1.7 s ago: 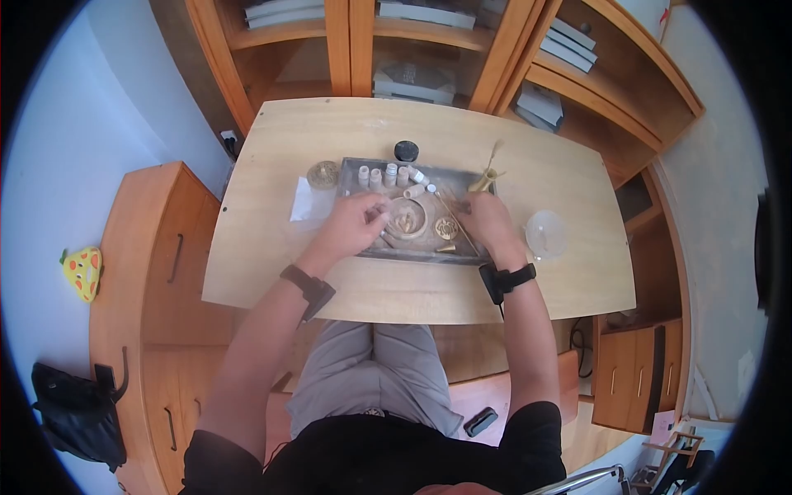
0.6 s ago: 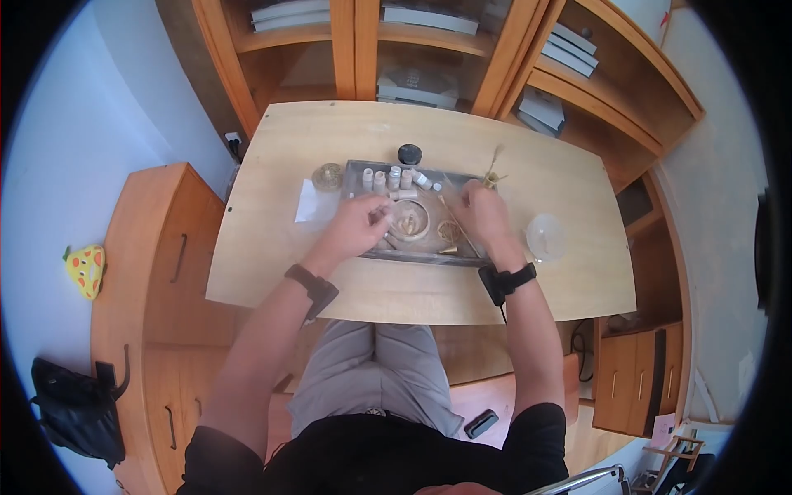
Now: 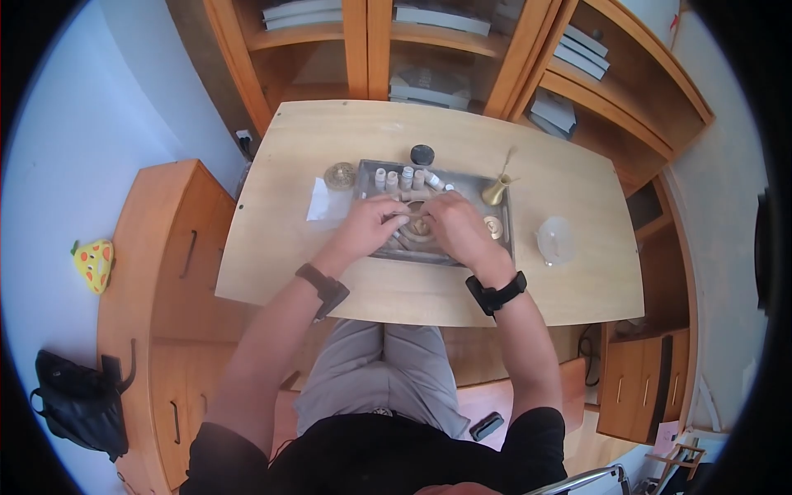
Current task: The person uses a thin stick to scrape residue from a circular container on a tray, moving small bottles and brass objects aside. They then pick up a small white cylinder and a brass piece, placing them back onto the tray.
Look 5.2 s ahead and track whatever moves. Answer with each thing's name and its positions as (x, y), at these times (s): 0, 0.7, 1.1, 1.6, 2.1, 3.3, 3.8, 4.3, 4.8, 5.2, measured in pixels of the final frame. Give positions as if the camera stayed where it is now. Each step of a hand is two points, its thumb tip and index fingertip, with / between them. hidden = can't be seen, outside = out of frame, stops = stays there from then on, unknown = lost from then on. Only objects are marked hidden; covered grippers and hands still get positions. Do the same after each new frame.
thin brass stick: (445, 200) (418, 213) (424, 208) (420, 208) (414, 209) (464, 215) (463, 214) (463, 213) (469, 225) (469, 225)
right hand: (431, 219)/(432, 218) (431, 219)/(430, 214) (439, 207)/(438, 202) (441, 208)/(433, 202) (419, 214)/(415, 208) (473, 207)/(469, 202) (467, 238)/(472, 236) (474, 237)/(477, 237) (487, 217)/(491, 219) (476, 215)/(479, 214)

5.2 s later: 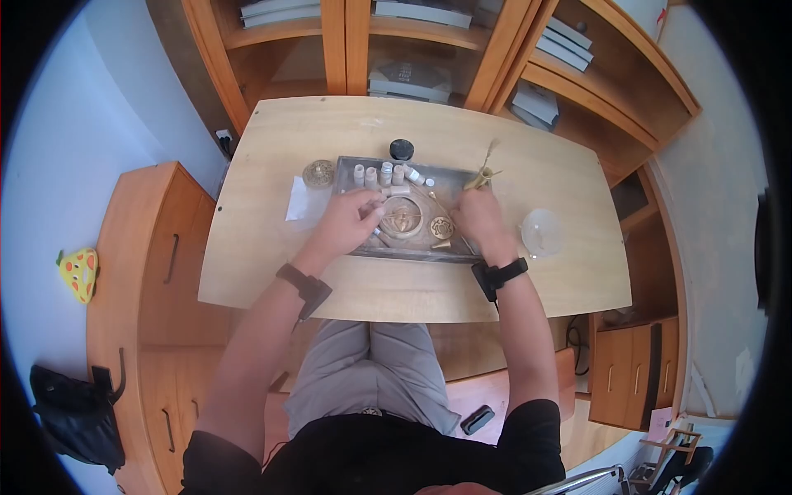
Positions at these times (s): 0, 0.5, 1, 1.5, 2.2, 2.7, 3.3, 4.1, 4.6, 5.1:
right hand: (458, 209)/(461, 208) (476, 221)/(478, 220) (472, 232)/(475, 231) (478, 234)/(477, 227) (408, 213)/(407, 207) (405, 205)/(406, 202) (401, 203)/(401, 201) (413, 202)/(413, 201) (409, 198)/(414, 196) (398, 201)/(400, 198)

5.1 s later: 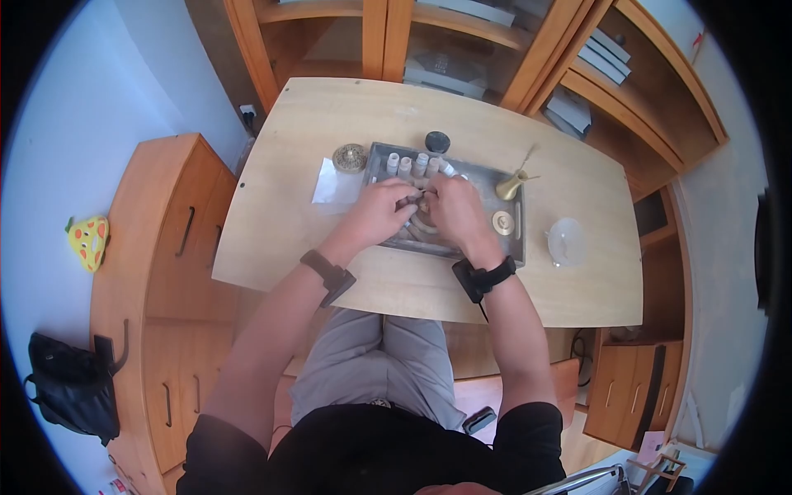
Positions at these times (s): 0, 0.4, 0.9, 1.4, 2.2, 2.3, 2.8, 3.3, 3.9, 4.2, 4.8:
right hand: (432, 195)/(434, 191) (445, 195)/(448, 195) (439, 198)/(442, 197) (443, 196)/(446, 196) (424, 198)/(429, 197) (427, 197)/(431, 197) (427, 206)/(431, 206) (433, 208)/(436, 205) (444, 207)/(447, 206) stops

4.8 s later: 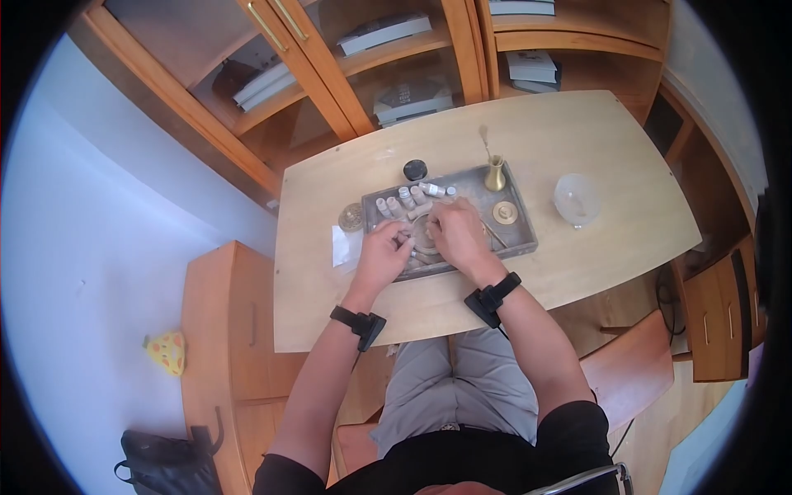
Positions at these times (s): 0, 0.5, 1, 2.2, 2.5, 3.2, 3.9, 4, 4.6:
right hand: (432, 224)/(437, 222) (433, 225)/(438, 223) (430, 222)/(435, 221) (441, 217)/(442, 217) (439, 224)/(442, 224) (438, 231)/(441, 229) (426, 229)/(426, 229) (427, 228)/(428, 228) (416, 224)/(421, 222)

